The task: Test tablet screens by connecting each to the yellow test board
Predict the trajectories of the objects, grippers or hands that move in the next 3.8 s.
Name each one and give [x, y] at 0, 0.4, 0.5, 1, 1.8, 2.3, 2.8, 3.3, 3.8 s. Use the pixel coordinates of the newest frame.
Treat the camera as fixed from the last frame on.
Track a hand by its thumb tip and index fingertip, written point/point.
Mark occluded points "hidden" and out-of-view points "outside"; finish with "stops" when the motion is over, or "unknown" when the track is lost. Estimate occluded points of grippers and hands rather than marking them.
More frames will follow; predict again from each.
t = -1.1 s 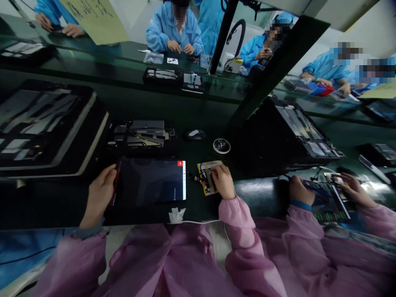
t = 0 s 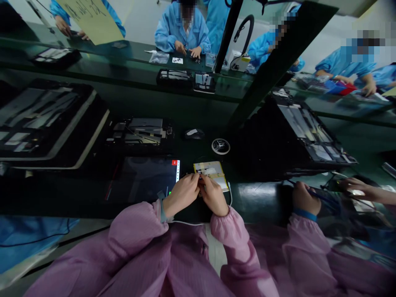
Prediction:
orange ribbon cable: [207, 176] [206, 178] [206, 178] [206, 179] [210, 179] [212, 179] [199, 184] [203, 185] [208, 187]
left hand: [194, 184]/[199, 181] [198, 185]/[201, 185] [198, 185]/[201, 185] [198, 184]/[199, 185] [197, 184]/[199, 184] [194, 191]/[199, 190] [194, 178]/[191, 178] [192, 178]/[193, 180] [118, 182]/[117, 172]
right hand: [203, 184]/[197, 176] [212, 172]/[209, 167] [212, 172]/[208, 167] [213, 174]/[208, 168] [204, 182]/[200, 182] [199, 189]/[195, 191] [204, 178]/[201, 178] [201, 178]/[200, 175] [178, 187]/[179, 177]

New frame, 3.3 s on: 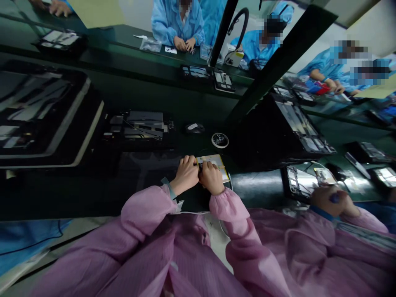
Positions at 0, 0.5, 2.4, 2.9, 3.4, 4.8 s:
black tablet screen assembly: [145, 173] [155, 174] [150, 88] [59, 83] stops
black tablet screen assembly: [30, 105] [30, 105] [30, 105] [30, 105] [12, 103] [152, 179]
left hand: [197, 171]/[197, 173] [123, 178]/[120, 168] [141, 139]/[144, 136] [54, 176]/[33, 166] outside [105, 196]/[113, 182]
right hand: [204, 171]/[203, 168] [185, 180]/[184, 171] [183, 91]/[185, 91] [104, 80]/[112, 80] [68, 61]/[85, 73] [191, 191]/[194, 176]

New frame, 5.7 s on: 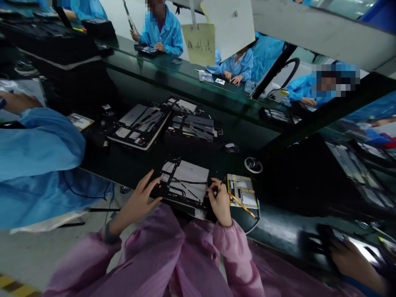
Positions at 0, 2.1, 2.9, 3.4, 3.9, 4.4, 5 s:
orange ribbon cable: [242, 205] [242, 205] [236, 201] [232, 198] stops
left hand: [161, 196]/[162, 178] [167, 161]/[163, 166] [227, 190]/[228, 188] [228, 189]/[228, 190] [225, 189]/[225, 191] stops
right hand: [212, 190]/[208, 180] [223, 187]/[220, 183] [240, 191]/[236, 189] [244, 191]/[239, 189] [240, 192]/[235, 190] stops

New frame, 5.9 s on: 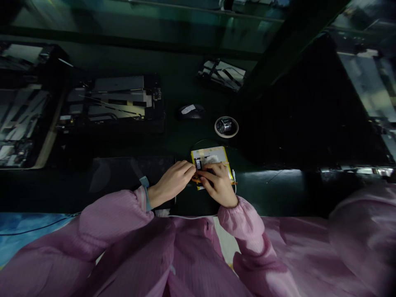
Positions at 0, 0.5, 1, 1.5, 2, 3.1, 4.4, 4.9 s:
orange ribbon cable: [198, 180] [197, 179] [212, 184] [213, 182] [203, 199] [187, 181] hidden hidden
left hand: [190, 174]/[193, 175] [191, 173]/[193, 174] [194, 195]/[196, 191] [201, 217]/[206, 219] [194, 202]/[198, 204] [180, 183]/[183, 186] [182, 191]/[185, 186] [183, 190]/[186, 187]
right hand: [202, 177]/[196, 173] [198, 178]/[195, 174] [240, 191]/[236, 182] [236, 190]/[231, 189] [211, 201]/[213, 200] [189, 183]/[184, 185] [186, 190]/[185, 188] [185, 190]/[188, 189]

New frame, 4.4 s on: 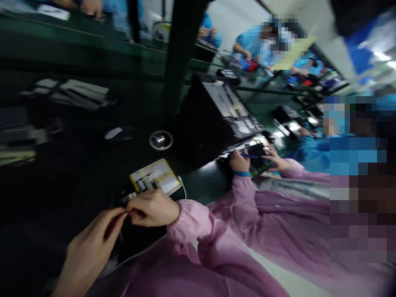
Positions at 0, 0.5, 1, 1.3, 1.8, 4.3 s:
black tablet screen assembly: [56, 235] [56, 235] [56, 235] [56, 235] [73, 230] [74, 222]
orange ribbon cable: hidden hidden [151, 202] [156, 189] [155, 193] [155, 193]
left hand: [124, 219]/[127, 212] [126, 218]/[130, 212] [136, 214]/[140, 214] [108, 230]/[112, 212] outside outside
right hand: [131, 216]/[130, 215] [131, 216]/[135, 214] [165, 179]/[160, 176] [157, 176]/[153, 170] [169, 186]/[160, 174] [114, 239]/[107, 232]

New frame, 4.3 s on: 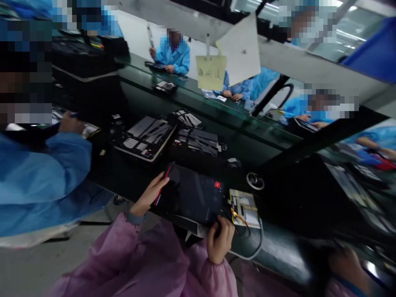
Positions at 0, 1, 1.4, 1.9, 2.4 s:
right hand: [217, 224]/[218, 216] [218, 229]/[216, 219] [217, 230]/[214, 220] [218, 236]/[218, 223] [193, 227]/[191, 214]

